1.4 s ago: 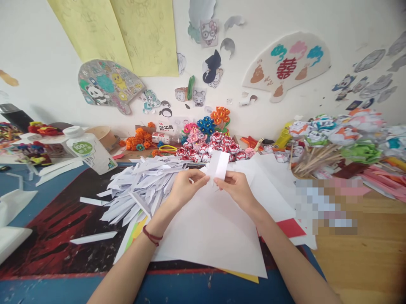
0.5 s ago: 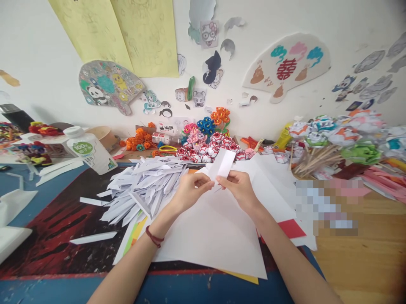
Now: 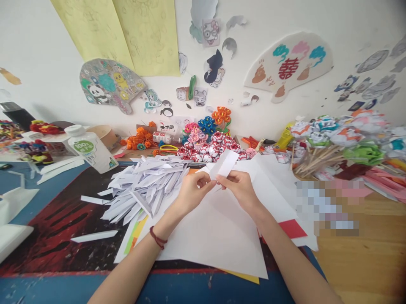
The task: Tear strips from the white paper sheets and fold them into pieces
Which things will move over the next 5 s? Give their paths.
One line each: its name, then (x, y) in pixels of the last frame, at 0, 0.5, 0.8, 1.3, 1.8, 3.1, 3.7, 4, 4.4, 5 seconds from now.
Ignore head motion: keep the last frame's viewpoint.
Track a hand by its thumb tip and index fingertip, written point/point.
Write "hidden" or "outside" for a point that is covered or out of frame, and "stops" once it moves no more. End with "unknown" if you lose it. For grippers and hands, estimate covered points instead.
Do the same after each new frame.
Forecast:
small white paper piece: (223, 165) (220, 170) (220, 171) (212, 165) (218, 178) (215, 190) (217, 190) stops
left hand: (216, 180)/(210, 187) (213, 184)/(204, 191) (212, 185)/(205, 191) (208, 179)/(199, 186) (214, 181)/(213, 180) (210, 178)/(209, 181) (209, 178)/(209, 182) (207, 176)/(208, 179) (206, 174)/(208, 178) (209, 178)/(208, 185)
right hand: (218, 176)/(219, 182) (213, 186)/(212, 186) (215, 186)/(215, 188) (223, 178)/(223, 179) (217, 177)/(216, 179) (210, 184)/(216, 192) (211, 184)/(213, 190) (210, 185)/(217, 193) (211, 185)/(216, 193) (213, 184)/(221, 194)

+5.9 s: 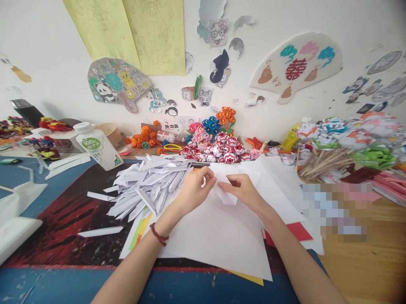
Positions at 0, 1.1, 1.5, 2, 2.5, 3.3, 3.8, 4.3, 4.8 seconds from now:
small white paper piece: (225, 187) (226, 169) (221, 167) (222, 168) (222, 166) (226, 168) (226, 171) (225, 173) (224, 174)
left hand: (214, 179)/(213, 181) (213, 182)/(221, 175) (213, 181)/(218, 184) (216, 185)/(219, 186) (219, 178)/(214, 171) (219, 178)/(216, 184) (217, 178)/(215, 184) (218, 181)/(212, 187) (219, 182)/(213, 188)
right hand: (220, 183)/(225, 189) (226, 177)/(231, 186) (224, 179)/(226, 187) (224, 178)/(229, 188) (224, 177)/(223, 183) (222, 181)/(221, 184) (221, 183)/(219, 185) stops

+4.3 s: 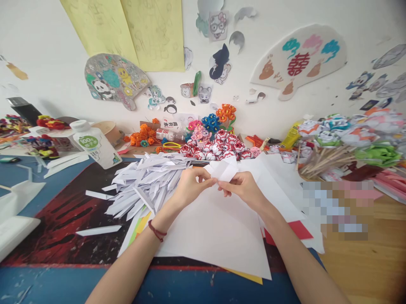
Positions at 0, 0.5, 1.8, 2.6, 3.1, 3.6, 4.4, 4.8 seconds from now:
small white paper piece: (224, 171) (223, 171) (227, 170) (218, 174) (217, 178) (216, 185) (214, 189) (214, 190)
left hand: (217, 179)/(211, 185) (218, 180)/(213, 186) (219, 179)/(216, 185) (207, 170)/(207, 172) (209, 177)/(208, 181) (204, 189)/(203, 190) (203, 190)/(206, 188) (202, 190)/(209, 188)
right hand: (219, 183)/(219, 186) (220, 183)/(218, 187) (224, 177)/(225, 182) (228, 172)/(228, 177) (227, 179)/(226, 186) (225, 186)/(223, 188) (224, 190)/(221, 188) (222, 192)/(220, 191)

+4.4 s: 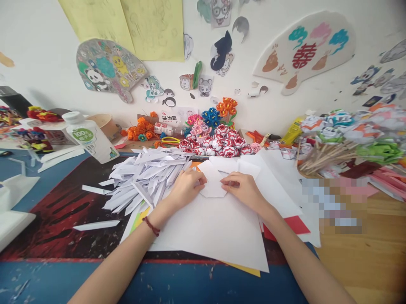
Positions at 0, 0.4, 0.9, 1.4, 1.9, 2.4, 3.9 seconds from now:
small white paper piece: (214, 185) (213, 186) (213, 190) (214, 194) (213, 195) (213, 195) (213, 188)
left hand: (202, 185)/(206, 184) (202, 186)/(208, 183) (204, 187)/(210, 187) (208, 193)/(211, 192) (209, 195)/(205, 195) (209, 195)/(205, 196) (205, 190)/(207, 188)
right hand: (223, 186)/(221, 184) (221, 187)/(220, 186) (223, 188)/(220, 189) (223, 191)/(220, 192) (222, 193)/(222, 198) (225, 193)/(223, 201) (221, 193)/(218, 189)

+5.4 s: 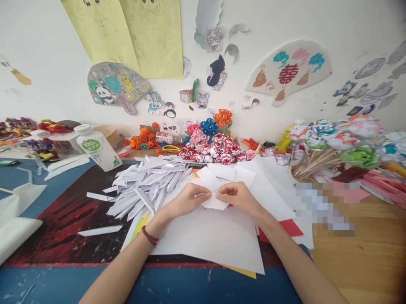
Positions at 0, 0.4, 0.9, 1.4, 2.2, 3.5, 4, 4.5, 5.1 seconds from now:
small white paper piece: (215, 199) (214, 200) (214, 201) (217, 183) (213, 190) (214, 195) stops
left hand: (212, 195)/(213, 204) (212, 193)/(211, 201) (211, 193)/(206, 205) (216, 189)/(212, 192) (206, 190)/(207, 187) (206, 194)/(209, 191) (208, 195)/(209, 194) (208, 198)/(206, 199) (206, 199)/(208, 198)
right hand: (216, 197)/(218, 199) (216, 196)/(218, 199) (215, 197)/(216, 200) (224, 180)/(223, 182) (219, 191)/(221, 191) (221, 192)/(219, 194) (220, 193)/(218, 196) (222, 194)/(219, 198) (217, 200)/(216, 198)

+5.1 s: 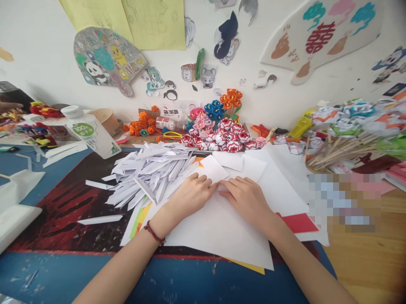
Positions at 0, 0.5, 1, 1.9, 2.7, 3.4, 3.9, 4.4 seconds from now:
small white paper piece: (219, 187) (220, 185) (221, 186) (218, 189) (224, 185) (224, 183) (149, 113) (117, 161)
left hand: (211, 190)/(213, 189) (213, 184)/(213, 184) (218, 187)/(216, 186) (210, 193)/(206, 195) (220, 187)/(219, 192) (217, 184)/(216, 187) (133, 134)/(132, 130) (133, 178)/(137, 166)
right hand: (223, 191)/(222, 189) (225, 187)/(228, 194) (226, 186)/(227, 189) (228, 192)/(225, 191) (233, 185)/(229, 191) (239, 180)/(232, 186) (239, 176)/(232, 174) (234, 182)/(227, 182)

